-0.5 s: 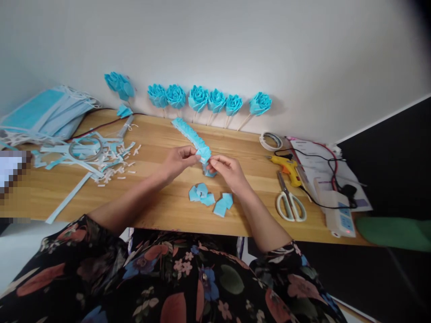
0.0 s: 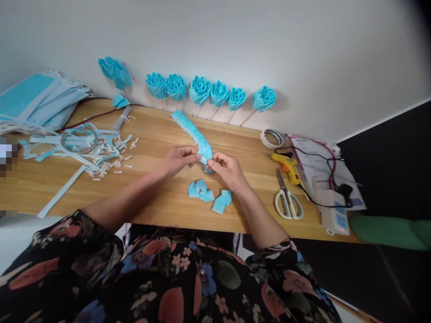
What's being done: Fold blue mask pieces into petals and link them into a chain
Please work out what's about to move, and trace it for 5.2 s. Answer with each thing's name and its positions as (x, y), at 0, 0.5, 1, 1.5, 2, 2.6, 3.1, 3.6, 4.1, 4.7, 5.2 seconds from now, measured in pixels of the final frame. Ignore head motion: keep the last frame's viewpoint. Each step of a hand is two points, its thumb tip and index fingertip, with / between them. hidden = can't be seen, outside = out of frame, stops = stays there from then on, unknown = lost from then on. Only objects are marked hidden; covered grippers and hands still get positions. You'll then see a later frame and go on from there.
folded blue mask petal: (205, 157) (208, 154) (207, 158) (208, 153) (209, 151) (207, 151) (209, 159) (225, 179) (215, 177) (211, 174) (210, 174)
left hand: (202, 156)/(196, 160) (203, 162)/(204, 160) (202, 162)/(203, 163) (198, 156)/(197, 158) (126, 141)/(120, 147) (205, 160)/(204, 159) (208, 162)/(201, 165) (197, 164)/(204, 168) stops
right hand: (206, 161)/(210, 167) (208, 161)/(212, 167) (207, 163)/(211, 169) (209, 160)/(213, 167) (210, 158)/(214, 164) (210, 158)/(211, 164) (216, 154)/(212, 154) (230, 175)/(228, 175) (221, 176)/(221, 177) (217, 174)/(217, 172) (217, 174)/(214, 173)

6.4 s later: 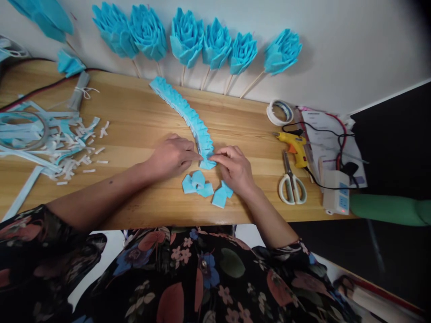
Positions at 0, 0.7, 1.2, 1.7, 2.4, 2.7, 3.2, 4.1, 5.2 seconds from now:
folded blue mask petal: (227, 188) (227, 188) (227, 188) (227, 188) (227, 188) (227, 188) (238, 176) (201, 154) (196, 141)
left hand: (193, 157)/(202, 161) (190, 157)/(200, 159) (191, 158)/(200, 160) (191, 157)/(200, 162) (191, 159)/(198, 162) (190, 159)/(197, 163) (199, 180)/(206, 184) (198, 152)/(191, 164) (189, 139)/(184, 140)
right hand: (221, 160)/(207, 160) (230, 160)/(213, 158) (231, 158)/(214, 160) (223, 158)/(209, 163) (236, 163)/(228, 157) (232, 183)/(231, 179) (244, 174)/(246, 175) (213, 152)/(208, 150) (203, 146)/(205, 152)

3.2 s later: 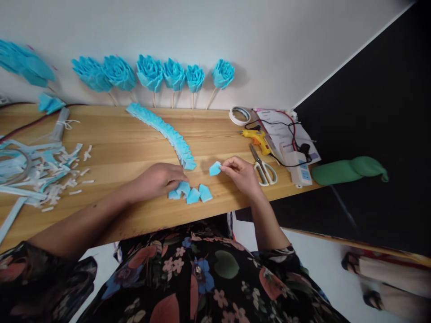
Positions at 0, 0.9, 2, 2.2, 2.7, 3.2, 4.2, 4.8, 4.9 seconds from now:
folded blue mask petal: (215, 169) (177, 153) (171, 144) (173, 145) (175, 148) (174, 149) (177, 137) (174, 138) (178, 143)
left hand: (182, 178)/(189, 182) (174, 152)/(172, 166) (166, 144)/(162, 146) (170, 151)/(168, 155) (173, 153)/(173, 154) (171, 155)/(173, 156) (82, 134)/(72, 150) (175, 137)/(172, 143) (178, 142)/(173, 146)
right hand: (220, 166)/(222, 167) (187, 151)/(185, 151) (179, 148)/(183, 154) (179, 149)/(182, 153) (177, 152)/(179, 157) (177, 153)/(179, 158) (185, 142)/(187, 146) (182, 142)/(184, 149) (185, 138)/(184, 147)

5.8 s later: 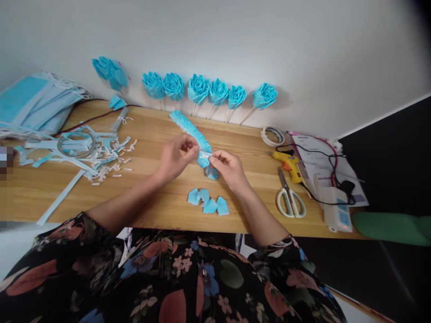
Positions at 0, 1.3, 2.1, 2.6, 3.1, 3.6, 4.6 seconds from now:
left hand: (200, 148)/(197, 151) (202, 160)/(203, 162) (206, 153)/(204, 152) (206, 158)/(203, 163) (203, 155)/(199, 162) (207, 158)/(203, 159) (203, 158)/(202, 162)

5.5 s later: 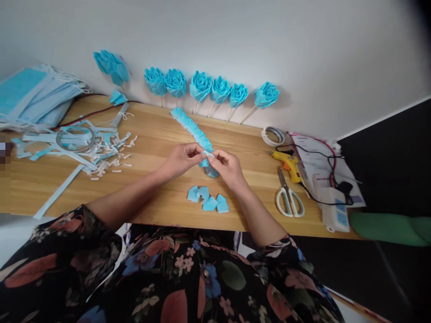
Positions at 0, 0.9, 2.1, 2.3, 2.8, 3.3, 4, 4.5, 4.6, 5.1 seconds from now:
right hand: (208, 157)/(210, 163) (209, 157)/(207, 160) (211, 158)/(208, 163) (212, 157)/(210, 162) (215, 156)/(213, 159) (224, 146)/(218, 145) (211, 155)/(209, 146) (211, 156)/(207, 147) stops

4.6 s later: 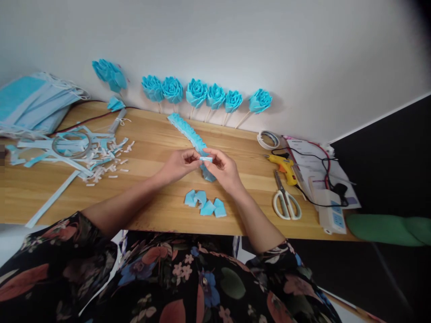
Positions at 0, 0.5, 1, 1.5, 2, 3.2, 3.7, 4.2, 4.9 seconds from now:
white tape backing strip: hidden hidden hidden hidden hidden (211, 157) (224, 134) hidden hidden
left hand: (205, 163)/(198, 165) (204, 163)/(199, 166) (204, 161)/(200, 163) (202, 159)/(197, 161) (202, 161)/(199, 164) (199, 158)/(195, 159) (200, 155)/(196, 158) (198, 148)/(197, 153) (199, 153)/(196, 155)
right hand: (205, 162)/(202, 152) (207, 162)/(202, 153) (209, 159)/(206, 149) (216, 155)/(214, 146) (205, 162)/(204, 164) (215, 158)/(214, 161) (227, 133)/(225, 138) (183, 140)/(171, 120) (211, 154)/(211, 158)

